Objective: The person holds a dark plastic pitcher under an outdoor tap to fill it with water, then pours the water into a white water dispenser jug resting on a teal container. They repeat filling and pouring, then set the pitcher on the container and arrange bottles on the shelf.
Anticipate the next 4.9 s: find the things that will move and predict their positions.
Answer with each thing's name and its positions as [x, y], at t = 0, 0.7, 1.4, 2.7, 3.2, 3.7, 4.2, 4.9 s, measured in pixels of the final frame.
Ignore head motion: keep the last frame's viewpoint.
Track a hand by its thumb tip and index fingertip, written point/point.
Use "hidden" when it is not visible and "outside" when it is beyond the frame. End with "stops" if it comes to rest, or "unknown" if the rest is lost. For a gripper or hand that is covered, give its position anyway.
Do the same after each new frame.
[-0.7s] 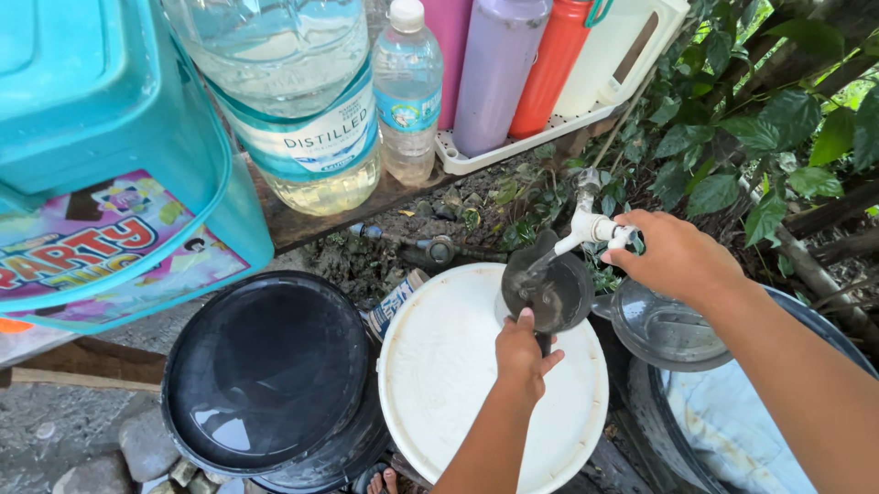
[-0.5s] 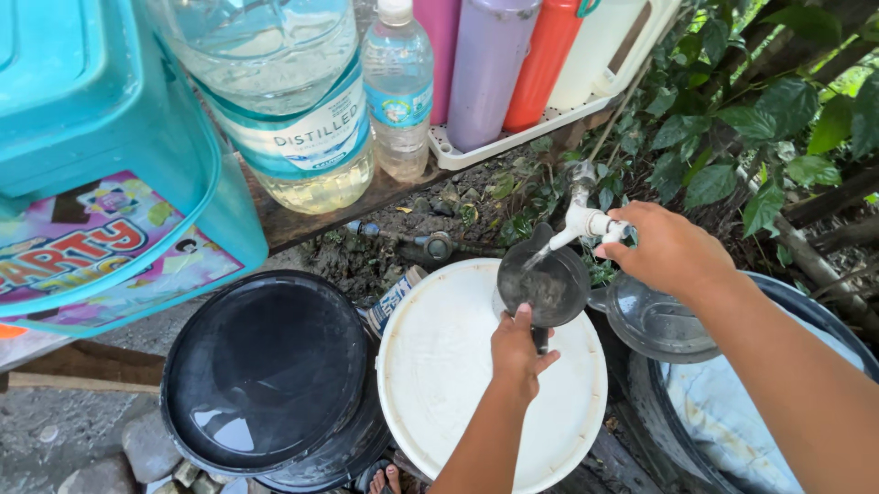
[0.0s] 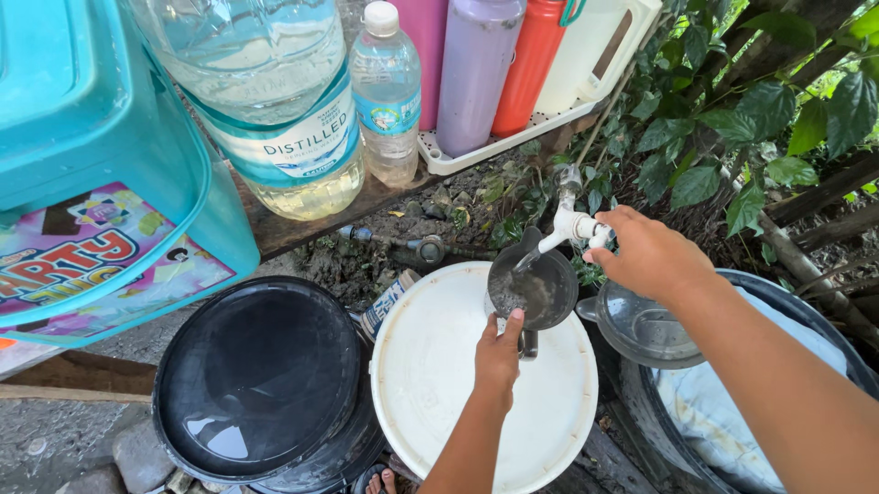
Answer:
dark plastic pitcher: [532, 290] [530, 294] [520, 291] [530, 311] [528, 318] [491, 221] outside outside
round smoky pitcher lid: [650, 322] [630, 324] [560, 340] [531, 299] [533, 302] [511, 153] hidden outside
left hand: [520, 310]/[493, 314] [513, 326]/[494, 310] [496, 326]/[509, 342] [504, 272]/[506, 255] [513, 266]/[519, 252] [405, 79]/[443, 80] unknown
right hand: [588, 256]/[601, 218] [586, 228]/[606, 247] [630, 291]/[607, 289] [515, 313]/[577, 294] [558, 321]/[547, 315] [611, 193]/[565, 202] outside outside

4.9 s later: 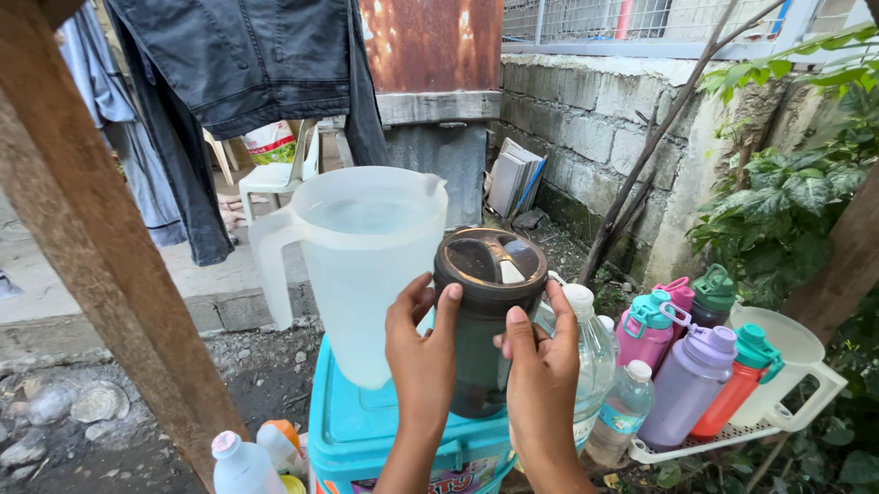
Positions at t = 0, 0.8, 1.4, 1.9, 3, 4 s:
left hand: [452, 290]/[427, 276] [595, 349]/[575, 307] outside outside [649, 379]/[646, 346] [659, 352]/[638, 285]
right hand: [516, 312]/[545, 283] [629, 324]/[624, 301] outside outside [825, 407]/[826, 396] [636, 335]/[675, 284]

